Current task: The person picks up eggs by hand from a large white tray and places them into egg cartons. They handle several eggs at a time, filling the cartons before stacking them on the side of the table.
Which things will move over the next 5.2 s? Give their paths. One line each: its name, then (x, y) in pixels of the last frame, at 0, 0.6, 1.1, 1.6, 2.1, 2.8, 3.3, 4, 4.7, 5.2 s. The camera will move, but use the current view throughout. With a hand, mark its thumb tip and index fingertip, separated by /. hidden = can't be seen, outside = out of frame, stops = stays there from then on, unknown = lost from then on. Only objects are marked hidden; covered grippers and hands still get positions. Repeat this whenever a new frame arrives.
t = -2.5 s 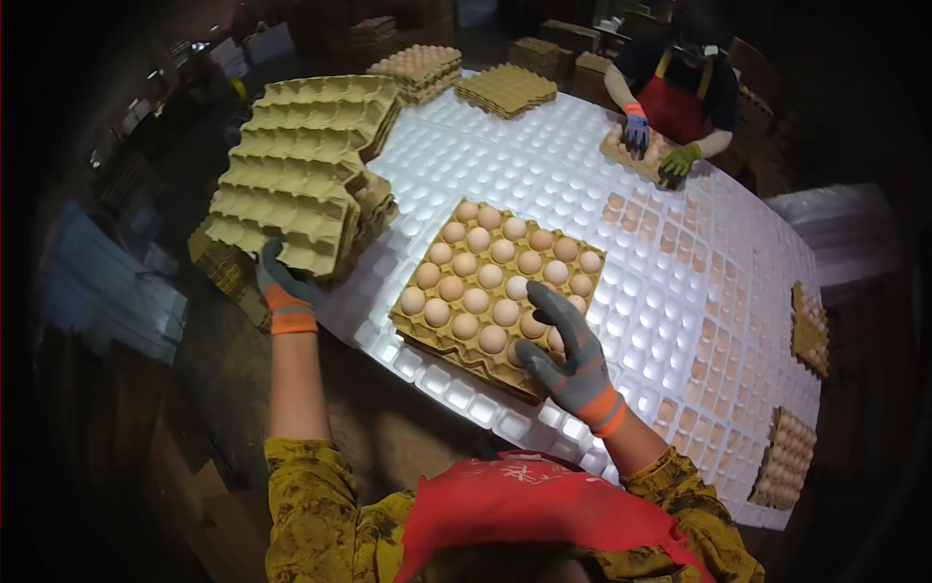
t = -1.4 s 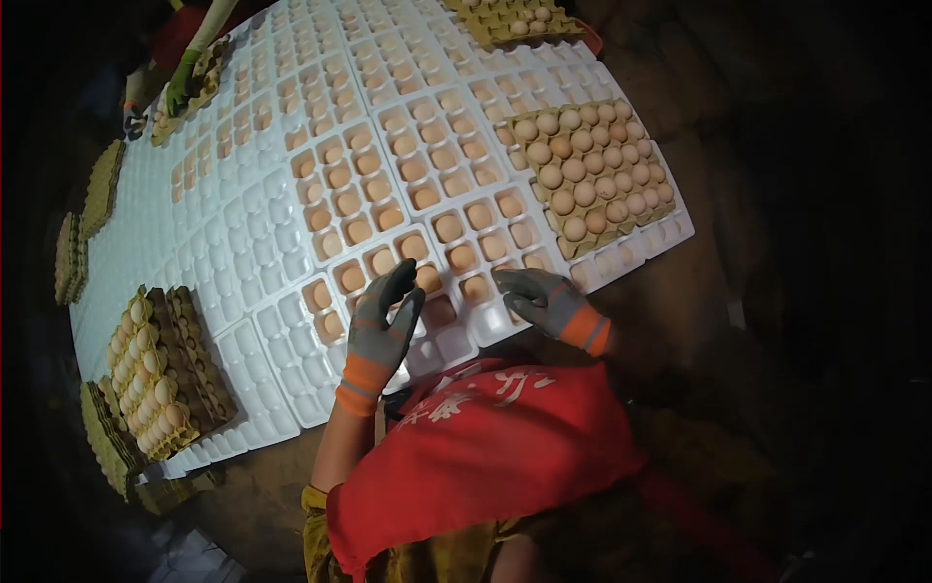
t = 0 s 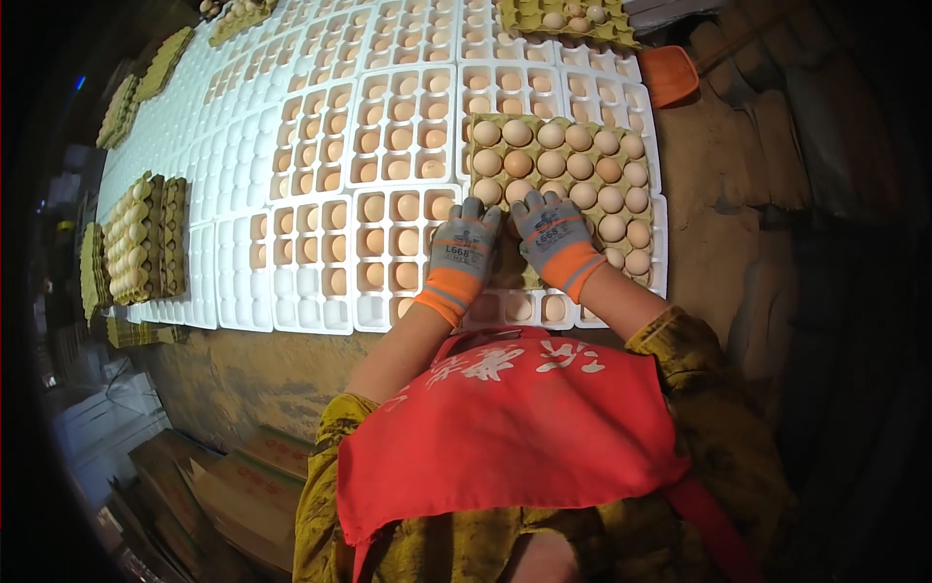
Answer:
handful of eggs: hidden (472, 184) (383, 252) (276, 324) (272, 280) hidden hidden hidden hidden hidden
handful of eggs: hidden (529, 183) (509, 221) (359, 326) (313, 280) hidden hidden hidden hidden hidden
handful of eggs: hidden hidden hidden hidden hidden hidden (494, 142) (487, 149) (455, 122) (507, 129)
handful of eggs: hidden hidden hidden hidden hidden hidden hidden (550, 134) (592, 138) (560, 155)
left hand: (495, 242)/(494, 209) (481, 207)/(482, 175) (368, 237)/(396, 226) (280, 329)/(278, 313) (283, 290)/(277, 268) (280, 316)/(272, 299) (329, 295)/(323, 293) (481, 179)/(494, 146) (454, 114)/(463, 93) (512, 144)/(508, 121)
right hand: (520, 236)/(518, 210) (526, 206)/(518, 182) (510, 219)/(489, 209) (356, 332)/(365, 315) (317, 297)/(311, 271) (341, 319)/(325, 300) (542, 183)/(538, 152) (563, 132)/(541, 118) (577, 138)/(562, 128) (554, 163)/(556, 153)

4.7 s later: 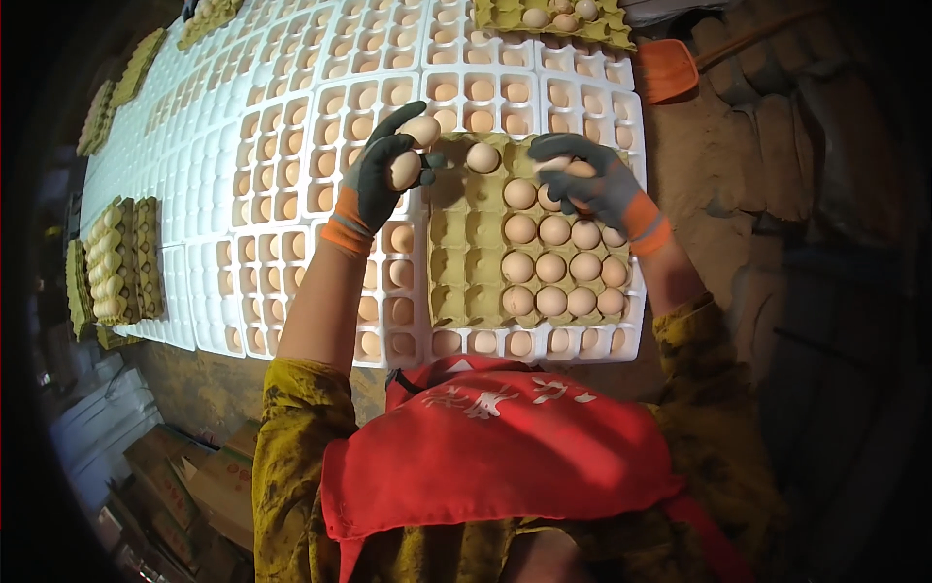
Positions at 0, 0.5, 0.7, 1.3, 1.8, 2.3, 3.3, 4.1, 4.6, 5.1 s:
cardboard egg tray: (527, 233) (527, 233) (527, 233) (527, 233) (527, 233) (527, 233) (527, 233) (420, 230) (284, 231) (280, 227)
handful of eggs: (414, 150) (476, 151) (391, 170) (213, 326) (221, 339) (216, 318) hidden hidden hidden hidden
handful of eggs: (568, 173) (531, 189) (544, 229) (362, 354) (238, 325) (215, 288) hidden hidden hidden hidden
handful of eggs: hidden hidden hidden hidden hidden hidden hidden hidden (359, 266) (371, 283)
left hand: (411, 143)/(423, 114) (481, 169)/(477, 142) (359, 140)/(417, 142) (193, 318)/(216, 302) (235, 350)/(221, 332) (219, 315)/(208, 294) (433, 266)/(434, 236) (319, 256)/(318, 220) (230, 254)/(219, 231) (293, 306)/(294, 273)
right hand: (550, 175)/(535, 159) (523, 201)/(528, 184) (552, 223)/(518, 219) (355, 364)/(365, 339) (235, 332)/(227, 309) (213, 290)/(201, 274) (661, 245)/(674, 232) (549, 229)/(549, 215) (372, 232)/(381, 211) (355, 308)/(357, 277)

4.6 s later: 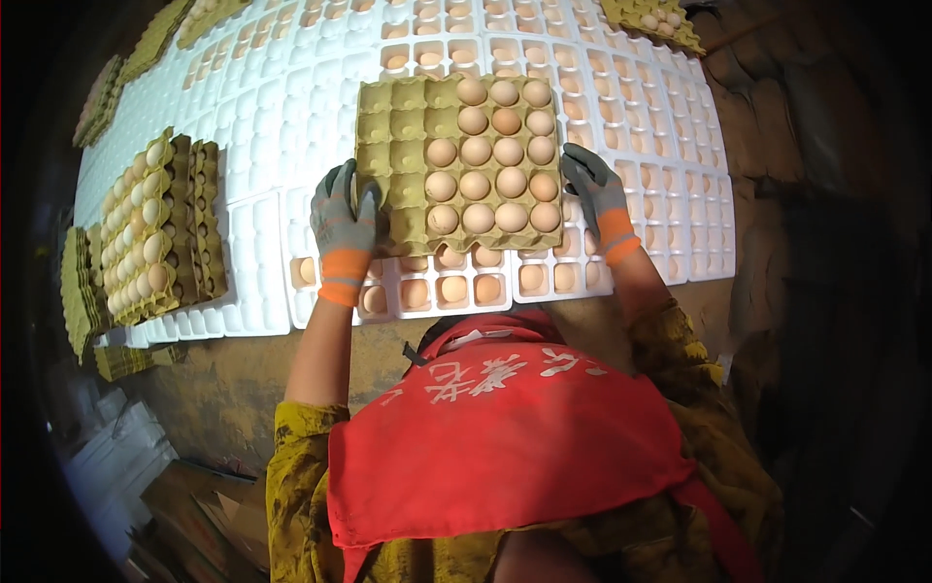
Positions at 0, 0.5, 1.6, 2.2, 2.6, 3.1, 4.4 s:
handful of eggs: (488, 208) (497, 214) (480, 134) (434, 195) (297, 250) (285, 238) hidden
handful of eggs: (545, 201) (564, 215) (532, 123) (542, 128) (535, 130) (333, 201) hidden
left hand: (371, 192)/(355, 164) (505, 232)/(507, 196) (497, 173)/(503, 143) (441, 196)/(448, 160) (269, 221)/(303, 227) (278, 241)/(269, 227) (268, 188)/(267, 165)
right hand: (573, 164)/(568, 150) (565, 234)/(567, 203) (552, 131)/(536, 112) (555, 140)/(540, 113) (521, 122)/(504, 106) (314, 213)/(319, 187) (433, 181)/(429, 154)

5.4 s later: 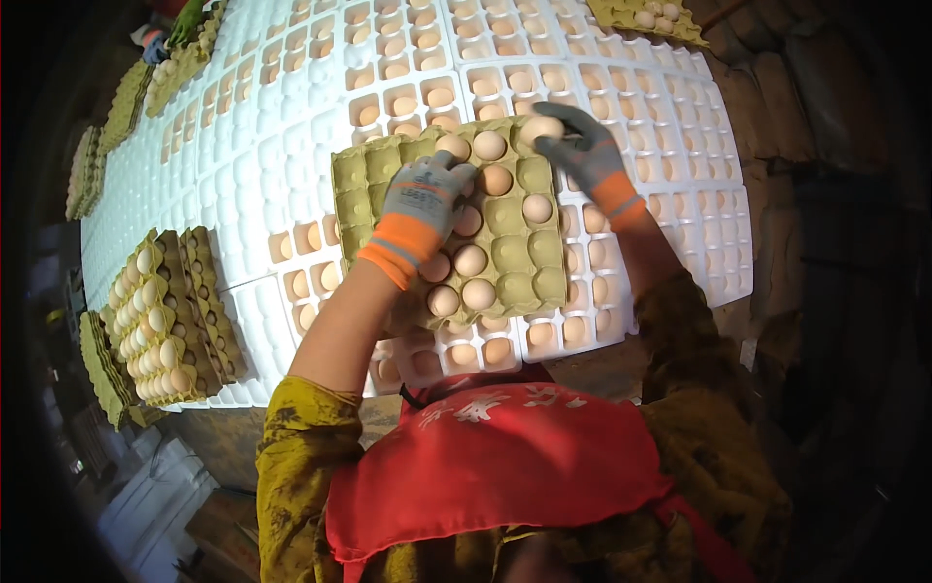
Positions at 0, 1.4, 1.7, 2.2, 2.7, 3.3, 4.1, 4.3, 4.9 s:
handful of eggs: (454, 163) (321, 246) (258, 285) (255, 221) (281, 177) (273, 198) hidden hidden hidden
handful of eggs: (540, 133) (436, 166) (297, 205) (327, 186) (323, 171) (323, 171) hidden hidden hidden
pair of eggs: hidden hidden hidden hidden hidden (459, 278) (479, 275) (550, 233) (377, 259)
egg: hidden hidden hidden hidden hidden hidden hidden (439, 262) (321, 337)
left hand: (456, 206)/(465, 174) (295, 221)/(348, 214) (246, 278)/(270, 264) (281, 228)/(272, 204) (289, 164)/(286, 146) (303, 233)/(303, 205) (460, 318)/(458, 285) (486, 310)/(492, 281) (299, 342)/(334, 327)
right hand: (543, 142)/(537, 113) (438, 168)/(425, 142) (303, 220)/(308, 184) (341, 204)/(340, 189) (331, 133)/(326, 119) (453, 209)/(432, 187) (478, 268)/(481, 240) (540, 245)/(532, 226) (378, 279)/(350, 239)

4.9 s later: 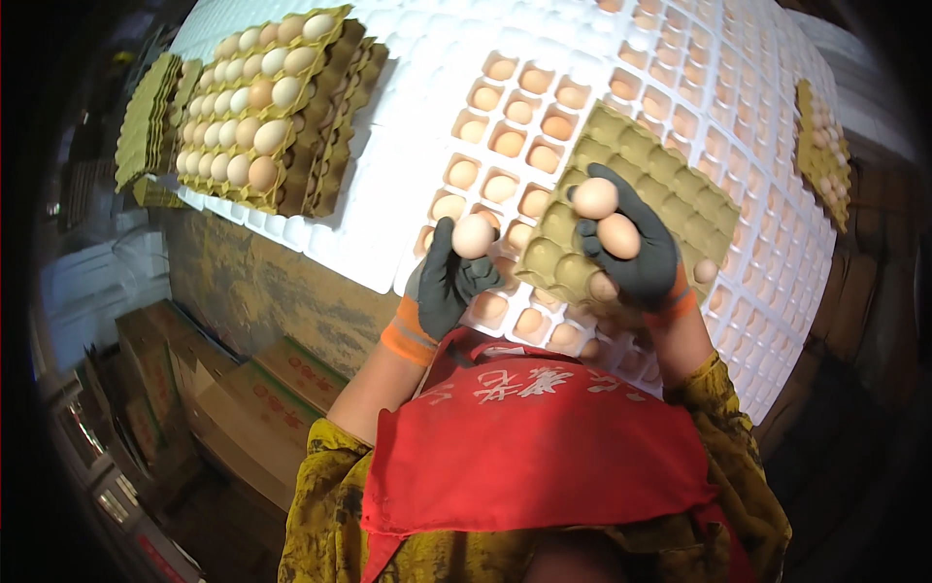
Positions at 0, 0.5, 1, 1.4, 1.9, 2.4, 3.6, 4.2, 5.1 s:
pair of eggs: (606, 216) (424, 159) (425, 138) (425, 138) (425, 138) (425, 138) hidden hidden hidden
egg: (472, 236) (376, 218) (407, 201) (407, 195) (407, 195) (407, 195) hidden hidden hidden
egg: hidden hidden hidden (620, 252) (610, 249) (584, 243) hidden hidden hidden
egg: (604, 286) (604, 286) (604, 286) (604, 286) (655, 298) (657, 289) hidden (714, 295) (809, 201)
egg: (705, 270) (705, 270) (705, 270) (705, 270) (705, 270) (705, 270) (705, 270) (719, 247) (843, 185)
left hand: (443, 224)/(489, 236) (384, 229)/(368, 205) (425, 233)/(410, 193) (474, 238)/(487, 204) (598, 271)/(633, 245) (560, 229)/(584, 252) (525, 137)/(529, 100) (639, 271)/(660, 231) (596, 272)/(604, 235)
right hand: (597, 232)/(588, 180) (416, 156)/(412, 140) (551, 140)/(555, 114) (628, 312)/(641, 283) (659, 314)/(663, 279) (642, 305)/(648, 264) (704, 294)/(724, 264) (727, 270)/(719, 237) (838, 174)/(853, 182)

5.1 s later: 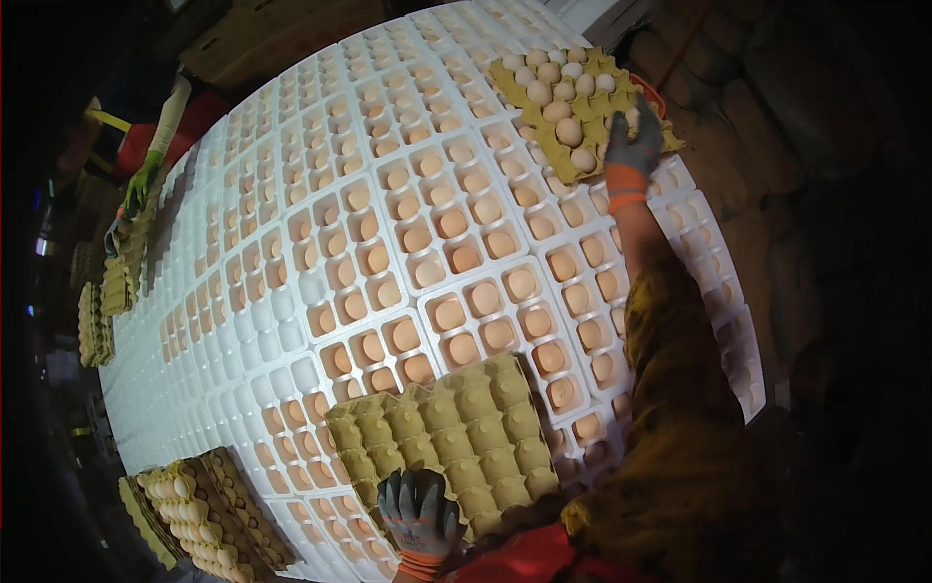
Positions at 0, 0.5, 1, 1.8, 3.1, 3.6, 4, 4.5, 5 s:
cardboard egg tray: (444, 449) (444, 449) (444, 449) (459, 457) (131, 543) (144, 521) (145, 546) stops
partly filled cardboard egg tray: (580, 108) (592, 107) (583, 113) (457, 222) (273, 433) stops
egg: (609, 204) (617, 122) (617, 122) (617, 122) hidden hidden hidden hidden hidden
left hand: (456, 511)/(438, 482) (460, 507)/(444, 479) (464, 500)/(449, 472) (465, 494)/(453, 469) (151, 561)/(153, 571) (168, 539)/(170, 556) (161, 562)/(157, 559) (253, 566)/(240, 556) (232, 544)/(224, 529)
right hand: (616, 117)/(638, 99) (649, 122)/(637, 118) (602, 149)/(606, 124) (494, 291)/(480, 260) (228, 551)/(219, 523) (260, 554)/(260, 527) (286, 582)/(285, 560) (259, 572)/(239, 558) (243, 556)/(226, 538)

